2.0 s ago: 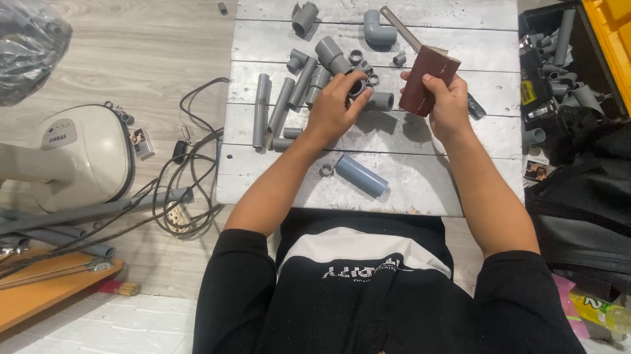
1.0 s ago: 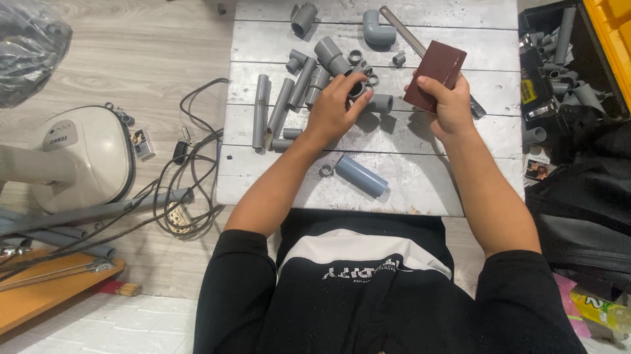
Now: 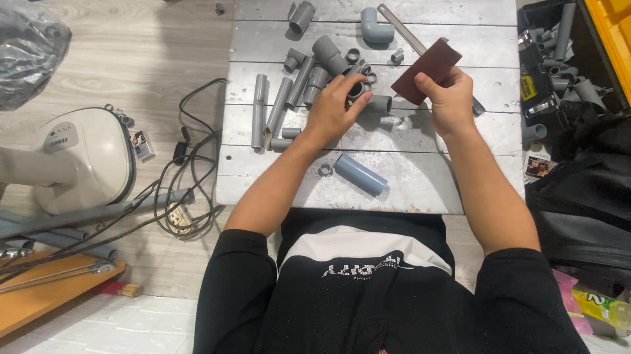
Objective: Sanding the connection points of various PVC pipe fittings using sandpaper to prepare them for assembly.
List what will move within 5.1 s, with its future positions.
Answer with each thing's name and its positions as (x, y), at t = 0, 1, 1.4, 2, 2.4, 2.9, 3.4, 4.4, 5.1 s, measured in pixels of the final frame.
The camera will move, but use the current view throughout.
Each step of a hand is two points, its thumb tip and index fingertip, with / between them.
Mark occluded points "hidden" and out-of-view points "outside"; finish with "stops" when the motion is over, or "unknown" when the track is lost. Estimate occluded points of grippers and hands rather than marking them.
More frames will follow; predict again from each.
folded reddish-brown sandpaper: (426, 72) (427, 75) (424, 78) (394, 95) (392, 91) (391, 96) (387, 99) (387, 103) (402, 81)
left hand: (368, 96)/(365, 79) (366, 96)/(365, 79) (366, 102)/(367, 83) (380, 112)/(384, 87) (376, 101)/(381, 84) (383, 108)/(387, 76) (379, 104)/(385, 79) (370, 104)/(380, 95) (376, 117)/(375, 90)
right hand: (418, 78)/(425, 70) (418, 79)/(433, 62) (417, 79)/(432, 75) (388, 108)/(389, 77) (384, 105)/(404, 57) (394, 98)/(402, 83) (393, 98)/(397, 90) (391, 111)/(395, 89) (405, 90)/(409, 82)

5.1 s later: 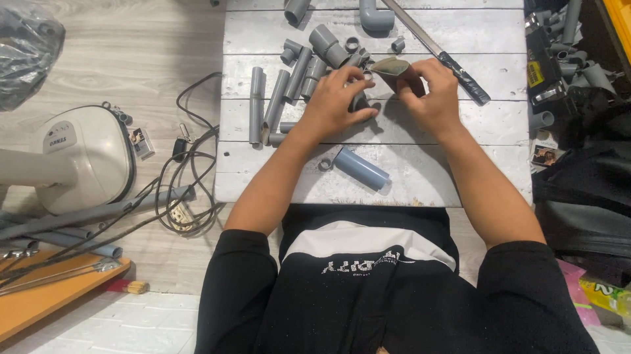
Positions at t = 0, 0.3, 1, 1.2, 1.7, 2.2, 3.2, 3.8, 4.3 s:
folded reddish-brown sandpaper: (398, 76) (405, 72) (399, 73) (398, 73) (402, 73) (387, 81) (388, 84) (392, 95) (384, 96)
gray PVC tee fitting: (359, 102) (360, 105) (349, 83) (353, 80) (355, 78) (357, 85) stops
left hand: (374, 112)/(372, 85) (370, 126)/(376, 91) (337, 59)/(359, 61) (348, 72)/(356, 54) (362, 89)/(355, 48) (364, 87)/(362, 64) (370, 90)/(365, 78) (366, 85)/(364, 69) (361, 78)/(361, 67)
right hand: (402, 84)/(406, 76) (408, 81)/(410, 73) (402, 84)/(404, 73) (403, 85)/(405, 75) (406, 85)/(407, 69) (377, 114)/(385, 80) (377, 114)/(388, 94) (383, 112)/(395, 93) (376, 116)/(385, 94)

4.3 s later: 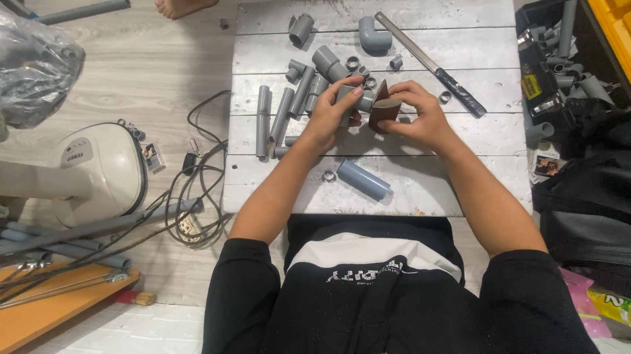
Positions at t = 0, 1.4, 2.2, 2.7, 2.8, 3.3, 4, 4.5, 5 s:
folded reddish-brown sandpaper: (384, 107) (387, 95) (390, 96) (387, 100) (387, 100) (390, 102) (386, 99) (388, 98) (395, 93)
left hand: (361, 90)/(361, 80) (360, 87)/(363, 85) (356, 86)/(356, 83) (359, 88)/(358, 83) (361, 89)/(359, 85) (354, 85)/(360, 94) (348, 81)/(354, 88) (351, 84)/(355, 87) (349, 85)/(357, 79)
right hand: (376, 126)/(384, 105) (381, 113)/(390, 90) (384, 107)/(395, 87) (378, 113)/(393, 83) (376, 115)/(391, 82) (379, 119)/(380, 91) (377, 116)/(379, 83) (375, 112)/(379, 79) (385, 107)/(388, 76)

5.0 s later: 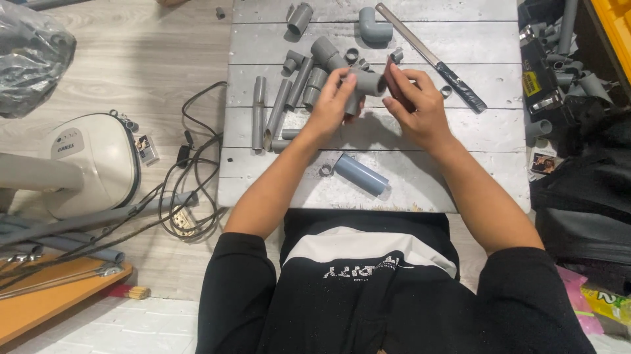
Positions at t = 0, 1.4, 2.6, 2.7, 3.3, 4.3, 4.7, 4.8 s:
folded reddish-brown sandpaper: (396, 86) (387, 95) (385, 100) (381, 100) (379, 103) (388, 100) (392, 89) (388, 95)
gray PVC tee fitting: (362, 86) (361, 90) (360, 97) (349, 88) (348, 87) (360, 98) (355, 86) (365, 100)
left hand: (350, 77)/(357, 71) (367, 88)/(358, 83) (365, 92)/(355, 91) (355, 78)/(347, 82) (348, 75)/(343, 84) (364, 92)/(357, 94) (356, 85)/(351, 82) (373, 94)/(362, 90)
right hand: (386, 100)/(390, 69) (380, 104)/(375, 76) (376, 109)/(371, 76) (373, 112)/(368, 80) (373, 116)/(365, 86) (376, 111)/(371, 81) (380, 104)/(378, 71) (378, 106)/(374, 72)

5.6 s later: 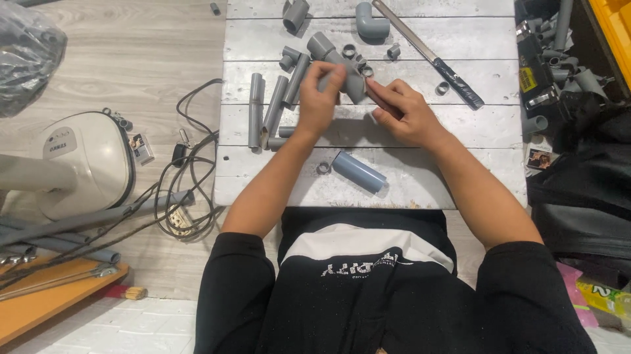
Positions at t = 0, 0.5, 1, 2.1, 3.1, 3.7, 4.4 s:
folded reddish-brown sandpaper: (383, 99) (383, 97) (384, 95) (383, 101) (387, 99) (392, 87) (387, 89)
gray PVC tee fitting: (347, 81) (352, 81) (356, 85) (337, 70) (339, 78) (349, 72) (352, 76)
left hand: (341, 72)/(341, 75) (348, 68)/(349, 74) (353, 75)/(352, 79) (324, 54)/(327, 65) (325, 57)/(332, 68) (336, 71)/(336, 44) (348, 81)/(355, 71)
right hand: (373, 113)/(367, 84) (376, 109)/(370, 77) (377, 107)/(369, 77) (379, 111)/(368, 86) (380, 110)/(374, 78) (385, 101)/(394, 62) (381, 106)/(379, 72)

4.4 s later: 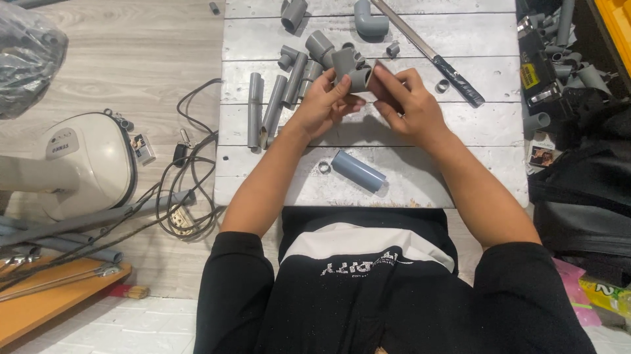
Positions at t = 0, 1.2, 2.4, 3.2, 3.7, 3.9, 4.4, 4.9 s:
folded reddish-brown sandpaper: (385, 87) (390, 84) (388, 82) (377, 95) (370, 97) (381, 88) (382, 86) (388, 80)
gray PVC tee fitting: (350, 74) (350, 84) (353, 83) (354, 98) (350, 95) (351, 93) stops
left hand: (346, 80)/(353, 69) (351, 87)/(330, 42) (344, 74)/(349, 73) (344, 77)/(356, 79) (341, 69)/(351, 79) (338, 71)/(349, 76) (333, 70)/(343, 73) (334, 68)/(345, 72)
right hand: (379, 104)/(377, 69) (385, 99)/(386, 62) (383, 100)/(382, 63) (386, 115)/(368, 77) (373, 116)/(363, 84) (389, 107)/(374, 71) (390, 105)/(375, 68) (391, 96)/(382, 60)

